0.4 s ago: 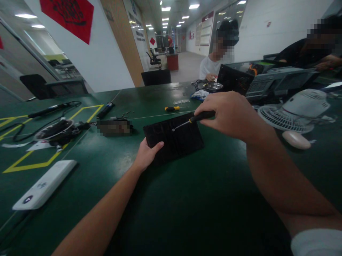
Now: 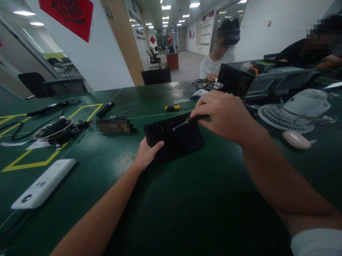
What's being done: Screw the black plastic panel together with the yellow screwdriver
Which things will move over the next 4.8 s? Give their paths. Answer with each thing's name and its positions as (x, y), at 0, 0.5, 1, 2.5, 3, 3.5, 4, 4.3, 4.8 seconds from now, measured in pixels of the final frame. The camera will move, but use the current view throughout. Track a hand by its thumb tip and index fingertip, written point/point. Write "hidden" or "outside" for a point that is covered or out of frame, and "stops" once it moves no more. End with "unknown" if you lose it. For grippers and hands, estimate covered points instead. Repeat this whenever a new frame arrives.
yellow and black screwdriver: (191, 120) (191, 125) (195, 119) (194, 123) (198, 118) (193, 119) (193, 120) (193, 121) (193, 123)
right hand: (200, 117)/(192, 120) (197, 125)/(195, 123) (202, 117)/(195, 117) (202, 128)/(201, 119) (207, 118)/(200, 114) (203, 118)/(195, 117) (203, 118)/(193, 119) (201, 119)/(193, 118) (200, 123)/(196, 120)

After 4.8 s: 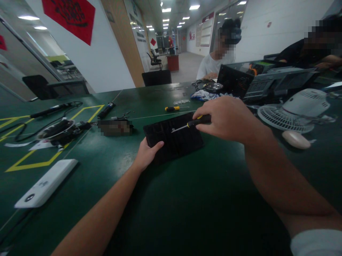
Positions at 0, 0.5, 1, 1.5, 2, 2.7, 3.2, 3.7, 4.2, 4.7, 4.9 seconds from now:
right hand: (199, 124)/(195, 120) (199, 120)/(193, 120) (198, 121)/(192, 120) (198, 125)/(197, 123) (198, 121)/(199, 121) (199, 123)/(199, 120) (198, 124)/(197, 122) (195, 121)/(204, 127) (205, 120)/(201, 116) (203, 122)/(199, 119) (203, 122)/(199, 119)

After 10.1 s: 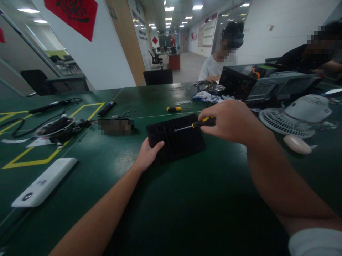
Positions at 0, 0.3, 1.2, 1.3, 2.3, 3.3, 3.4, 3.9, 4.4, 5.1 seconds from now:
yellow and black screwdriver: (196, 125) (197, 128) (196, 125) (196, 125) (202, 122) (196, 124) stops
right hand: (203, 124)/(200, 121) (202, 125)/(202, 124) (201, 123)/(202, 121) (202, 122)/(202, 121) (210, 122)/(209, 120) (204, 125)/(197, 120) stops

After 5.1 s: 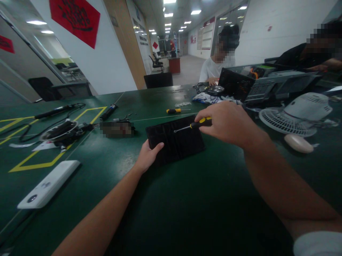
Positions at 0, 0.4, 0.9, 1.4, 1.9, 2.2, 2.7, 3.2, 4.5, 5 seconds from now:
right hand: (202, 126)/(196, 122) (202, 126)/(198, 123) (201, 126)/(204, 126) (202, 125)/(199, 122) (200, 125)/(198, 123) (200, 126)/(200, 123) (203, 132)/(204, 124) (208, 121)/(201, 117) (205, 124)/(199, 121) (207, 122)/(206, 121)

